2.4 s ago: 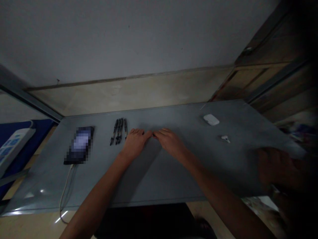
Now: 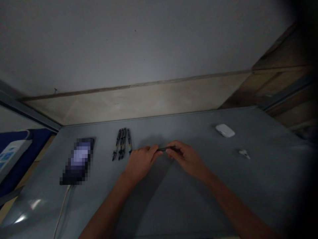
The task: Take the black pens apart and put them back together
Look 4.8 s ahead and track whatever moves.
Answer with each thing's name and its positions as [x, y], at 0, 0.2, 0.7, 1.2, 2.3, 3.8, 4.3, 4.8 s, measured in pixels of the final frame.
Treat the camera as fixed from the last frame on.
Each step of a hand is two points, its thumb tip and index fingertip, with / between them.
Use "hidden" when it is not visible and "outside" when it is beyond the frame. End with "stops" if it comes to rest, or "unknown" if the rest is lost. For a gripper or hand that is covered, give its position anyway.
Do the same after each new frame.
black retractable pen: [156, 150] [158, 152] [155, 150] [140, 145] [148, 154] [144, 150] stops
black pen grip section: [170, 148] [172, 151] [174, 148] [178, 138] [186, 134] stops
thin pen ink refill: hidden hidden hidden [153, 141] [165, 152] [166, 147] stops
left hand: [161, 153]/[156, 152] [161, 154]/[158, 153] [159, 152]/[155, 152] [150, 144]/[146, 149] [163, 153]/[154, 158] [158, 144]/[156, 149] [157, 143]/[155, 149] [157, 144]/[155, 154]
right hand: [167, 150]/[166, 152] [166, 152]/[164, 146] [166, 150]/[165, 147] [181, 135]/[179, 134] [167, 147]/[171, 158] [177, 140]/[163, 145] [181, 137]/[164, 144] [187, 133]/[163, 144]

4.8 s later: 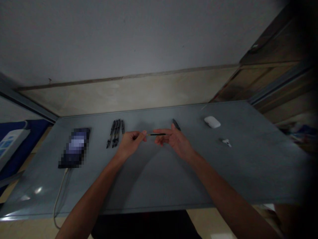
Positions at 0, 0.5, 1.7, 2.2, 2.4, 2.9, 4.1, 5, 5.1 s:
black retractable pen: [135, 137] [135, 138] [138, 139] [138, 139] [138, 138] [138, 140] [142, 141] [137, 134] [138, 134]
black pen grip section: [176, 124] [176, 124] [176, 124] [176, 124] [176, 124] [176, 124] [176, 124] [165, 127] [166, 127]
thin pen ink refill: [157, 134] [160, 134] [158, 135] [157, 136] [158, 136] [156, 138] [151, 141] [147, 133] [147, 133]
left hand: [147, 132]/[146, 142] [148, 134]/[147, 141] [149, 134]/[150, 139] [152, 137]/[149, 139] [149, 135]/[149, 138] [150, 135]/[148, 143] [152, 142]/[149, 143] [146, 134]/[147, 133] [146, 134]/[147, 133]
right hand: [173, 122]/[153, 132] [172, 122]/[155, 130] [168, 124]/[154, 132] [166, 127]/[154, 133] [166, 126]/[155, 133] [163, 128]/[153, 134] [151, 144]/[144, 133] [168, 126]/[168, 125] [169, 125]/[168, 124]

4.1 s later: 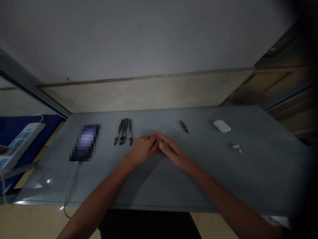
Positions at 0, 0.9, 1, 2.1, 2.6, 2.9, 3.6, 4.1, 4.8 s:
black retractable pen: [149, 140] [145, 133] [145, 133] [159, 140] [156, 140] [156, 140] [159, 141] [152, 135] [170, 141]
black pen grip section: [184, 126] [173, 128] [174, 127] hidden [168, 139] [168, 139] [157, 132] [148, 125] [157, 140]
thin pen ink refill: [158, 141] [154, 132] [154, 132] hidden hidden hidden hidden hidden hidden
left hand: [159, 142]/[156, 143] [153, 134]/[154, 133] [153, 134]/[154, 133] [162, 143]/[160, 140] [160, 141]/[157, 140] [161, 142]/[158, 141] [163, 145]/[158, 142] [150, 129]/[152, 127] [169, 155]/[164, 151]
right hand: [158, 143]/[152, 133] [176, 127]/[175, 126] [178, 126]/[176, 125] [165, 135]/[169, 148] [163, 140]/[164, 143] [162, 139]/[165, 145] [163, 137]/[172, 148] [164, 137]/[154, 132] [181, 123]/[175, 131]

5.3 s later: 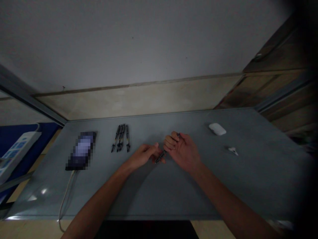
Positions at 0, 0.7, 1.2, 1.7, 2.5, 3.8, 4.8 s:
left hand: [159, 142]/[164, 157] [152, 137]/[164, 155] [152, 137]/[165, 155] [153, 136]/[164, 154] [149, 134]/[164, 156] stops

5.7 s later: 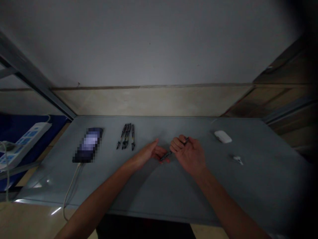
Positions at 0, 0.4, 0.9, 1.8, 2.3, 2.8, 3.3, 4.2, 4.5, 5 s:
right hand: [185, 137]/[188, 144] [185, 137]/[188, 144] [184, 137]/[186, 142] [184, 137]/[184, 138] [184, 136]/[183, 136] [184, 137]/[185, 136] [184, 137]/[185, 136] [183, 136]/[184, 140] stops

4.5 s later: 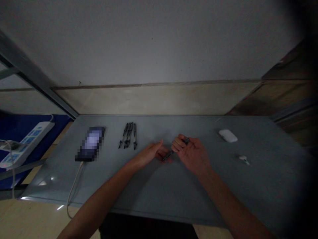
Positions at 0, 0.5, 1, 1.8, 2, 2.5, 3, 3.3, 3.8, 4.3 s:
black retractable pen: [175, 150] [176, 149] [177, 148] [176, 147] [178, 146] [178, 144] [153, 135] [153, 135] [130, 129] hidden
black pen grip section: [167, 156] [168, 156] [168, 155] hidden hidden hidden [145, 127] [147, 123] [131, 123] hidden
left hand: [164, 139]/[172, 154] [166, 140]/[172, 155] [167, 141]/[172, 155] [172, 149]/[171, 158] [172, 153]/[171, 158] [171, 151]/[169, 154] [152, 130]/[152, 133] [154, 130]/[157, 135] [135, 129]/[132, 130] [139, 132]/[129, 124]
right hand: [186, 136]/[187, 139] [187, 135]/[188, 140] [188, 135]/[190, 142] [190, 132]/[187, 139] [190, 131]/[186, 138] [192, 130]/[182, 136] [166, 146]/[166, 155] [163, 149]/[163, 157] [166, 146]/[166, 154] [166, 146]/[166, 155]

